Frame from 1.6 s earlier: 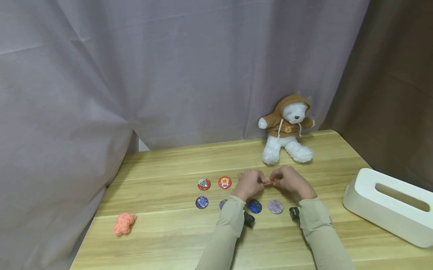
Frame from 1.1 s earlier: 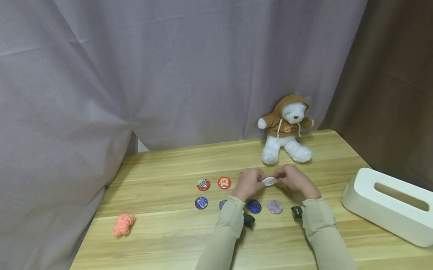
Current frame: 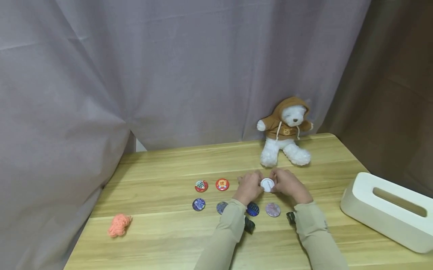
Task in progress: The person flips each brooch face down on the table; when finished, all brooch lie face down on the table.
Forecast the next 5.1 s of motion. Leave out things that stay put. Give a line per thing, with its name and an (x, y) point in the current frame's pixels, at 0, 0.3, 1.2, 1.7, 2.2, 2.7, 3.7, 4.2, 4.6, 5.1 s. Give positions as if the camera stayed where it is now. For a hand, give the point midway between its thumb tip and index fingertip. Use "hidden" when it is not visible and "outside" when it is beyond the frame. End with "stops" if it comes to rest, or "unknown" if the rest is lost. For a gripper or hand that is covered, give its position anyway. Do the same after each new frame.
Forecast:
left hand: (269, 183) (270, 185) (269, 183) (265, 180) (256, 180) (255, 185) (253, 193) (251, 193) (248, 189) (249, 185)
right hand: (277, 185) (277, 185) (276, 184) (274, 177) (263, 181) (259, 184) (260, 191) (259, 191) (258, 188) (260, 184)

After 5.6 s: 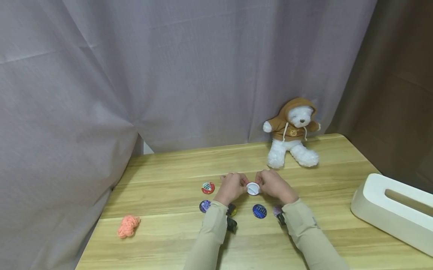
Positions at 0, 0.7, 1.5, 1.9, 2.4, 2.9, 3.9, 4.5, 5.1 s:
left hand: (255, 186) (255, 187) (258, 190) (254, 180) (245, 174) (238, 176) (233, 188) (232, 189) (232, 185)
right hand: (267, 186) (264, 188) (266, 190) (258, 180) (253, 174) (245, 176) (240, 187) (239, 188) (240, 184)

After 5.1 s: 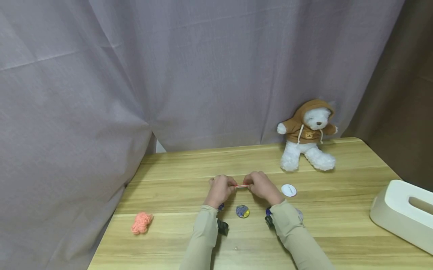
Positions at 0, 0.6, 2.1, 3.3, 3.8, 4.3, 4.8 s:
left hand: (244, 187) (245, 185) (244, 187) (225, 188) stops
right hand: (253, 185) (255, 183) (251, 186) (232, 185) (233, 191) stops

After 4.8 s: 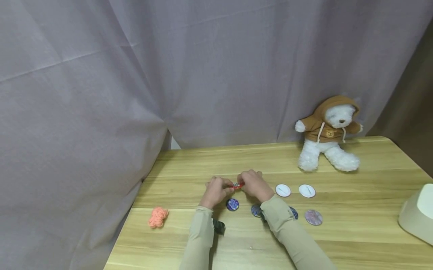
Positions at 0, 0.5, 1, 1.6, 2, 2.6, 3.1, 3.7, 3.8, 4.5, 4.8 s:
left hand: (241, 187) (241, 182) (243, 184) (243, 189) (243, 189) (240, 189) (239, 199) (237, 206) (237, 207) (237, 204) (239, 203)
right hand: (249, 187) (251, 185) (251, 184) (252, 185) (252, 187) (247, 187) (246, 200) (246, 205) stops

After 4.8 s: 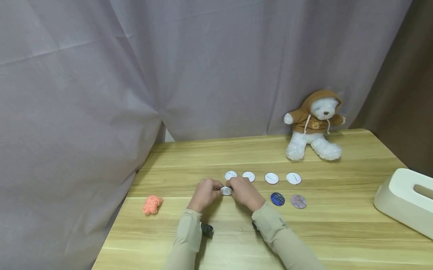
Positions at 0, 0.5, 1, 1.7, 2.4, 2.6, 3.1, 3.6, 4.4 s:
left hand: (231, 191) (231, 190) (231, 192) (233, 186) (240, 186) (243, 188) (250, 192) (250, 196) (250, 196)
right hand: (238, 191) (239, 187) (239, 189) (239, 186) (251, 185) (252, 188) (256, 192) stops

